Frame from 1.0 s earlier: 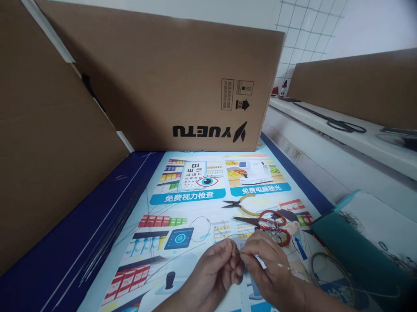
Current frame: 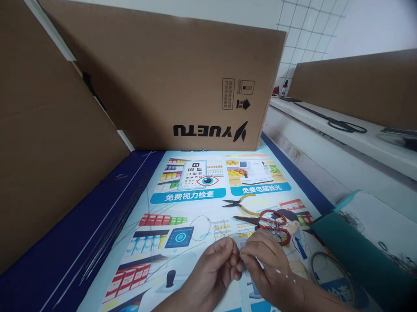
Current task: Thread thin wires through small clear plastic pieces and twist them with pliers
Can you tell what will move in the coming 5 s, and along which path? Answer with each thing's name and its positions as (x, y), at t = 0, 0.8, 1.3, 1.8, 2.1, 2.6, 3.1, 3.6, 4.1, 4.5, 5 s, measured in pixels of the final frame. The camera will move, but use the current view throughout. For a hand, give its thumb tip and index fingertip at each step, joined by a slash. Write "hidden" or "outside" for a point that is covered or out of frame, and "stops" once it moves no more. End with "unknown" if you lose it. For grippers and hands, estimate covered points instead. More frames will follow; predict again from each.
right hand: (246, 255)/(243, 262) (248, 256)/(241, 262) (248, 256)/(242, 262) (246, 248)/(244, 256) (245, 240)/(245, 248) (247, 242)/(246, 250) (246, 247)/(244, 256) (251, 246)/(249, 253) (248, 250)/(245, 257) stops

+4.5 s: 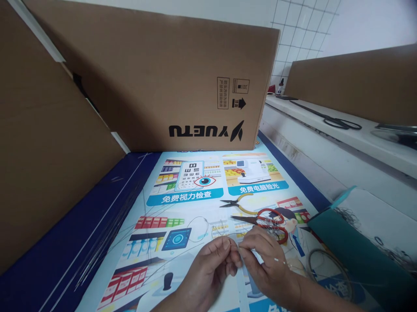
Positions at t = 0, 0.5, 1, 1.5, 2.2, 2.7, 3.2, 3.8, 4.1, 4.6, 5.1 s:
left hand: (230, 240)/(235, 255) (231, 241)/(235, 256) (230, 240)/(235, 254) (230, 240)/(235, 253) (231, 241)/(235, 258) (231, 250)/(235, 256) (230, 249)/(232, 255) (226, 262)/(238, 259) (230, 261)/(240, 258) (232, 255)/(235, 257) (230, 240)/(234, 260)
right hand: (245, 250)/(243, 257) (245, 250)/(241, 257) (243, 250)/(242, 258) (244, 250)/(242, 256) (244, 245)/(243, 252) (242, 239)/(245, 251) (242, 239)/(246, 251) (243, 245)/(250, 265) (244, 243)/(247, 257) (246, 239)/(248, 251) (245, 253)/(243, 263)

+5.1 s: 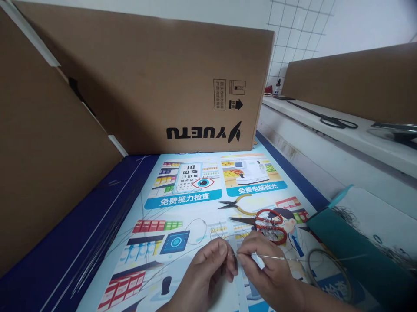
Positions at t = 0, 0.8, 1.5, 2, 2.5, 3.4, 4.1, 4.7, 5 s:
thin silver wire frame: (232, 249) (234, 249) (234, 245) (236, 249) (234, 247) (228, 253) (229, 264) stops
left hand: (228, 242)/(232, 263) (231, 252)/(232, 259) (229, 244)/(233, 262) (232, 252)/(230, 260) (228, 244)/(234, 258) (215, 237)/(221, 253) stops
right hand: (242, 255)/(241, 265) (242, 248)/(243, 258) (243, 247)/(243, 257) (242, 247)/(243, 257) (244, 246)/(244, 255) (238, 262)/(239, 270) (243, 289)/(243, 299) stops

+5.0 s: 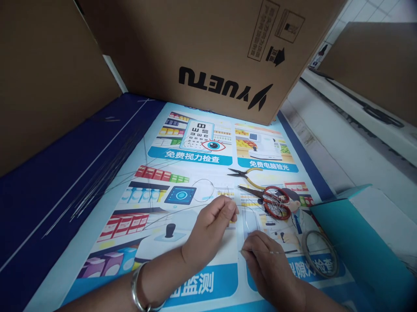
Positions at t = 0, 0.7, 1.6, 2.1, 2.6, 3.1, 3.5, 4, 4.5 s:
thin silver wire frame: (240, 229) (241, 229) (244, 232) (244, 234) (249, 231) (253, 229) (256, 228) stops
left hand: (233, 202)/(237, 217) (233, 202)/(236, 217) (244, 222)/(244, 230) (241, 251)/(240, 255) (245, 240)/(243, 249) (252, 241)/(251, 249) (251, 233)/(250, 240) (250, 232)/(254, 238) (253, 237)/(258, 245)
right hand: (247, 250)/(245, 257) (248, 250)/(245, 257) (249, 253)/(244, 257) (250, 251)/(247, 258) (260, 242)/(259, 247) (261, 244)/(259, 250) (271, 229)/(271, 240) (269, 229)/(268, 240) (265, 234)/(264, 245)

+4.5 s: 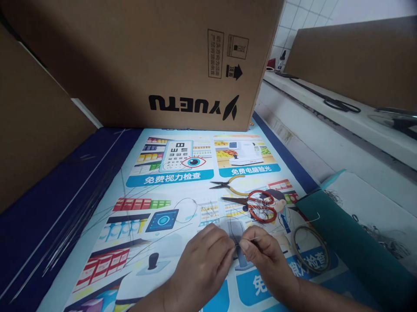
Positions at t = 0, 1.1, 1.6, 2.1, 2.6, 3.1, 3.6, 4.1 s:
thin silver wire frame: (235, 238) (237, 230) (237, 230) (237, 230) (237, 230) (237, 230) (237, 232) (234, 235)
left hand: (231, 249)/(236, 255) (224, 240)/(230, 243) (224, 240)/(230, 243) stops
right hand: (244, 242)/(246, 253) (250, 232)/(251, 239) (250, 232)/(250, 240) (250, 232)/(249, 240) (250, 233)/(250, 239) (249, 232)/(249, 240) (248, 237)/(250, 247) (242, 242)/(244, 251)

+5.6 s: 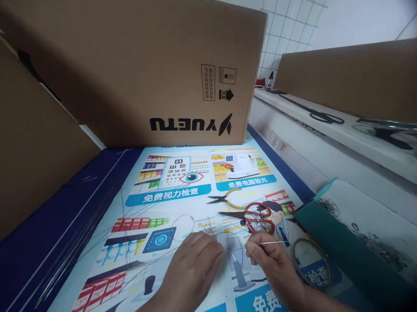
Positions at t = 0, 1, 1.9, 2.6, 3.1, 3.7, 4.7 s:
thin silver wire frame: (232, 243) (230, 257) (222, 249) (221, 244) (218, 245) (217, 245) (206, 253)
left hand: (218, 253)/(226, 254) (229, 267)/(233, 272) (192, 259)/(194, 267) (204, 239)/(206, 247) (198, 232)/(207, 241) (199, 231)/(207, 240) (217, 249)/(218, 265)
right hand: (250, 243)/(251, 257) (239, 263)/(243, 277) (243, 231)/(238, 230) (241, 227)/(239, 229) (238, 229)/(239, 231) (235, 230)/(237, 233) (216, 264)/(219, 270)

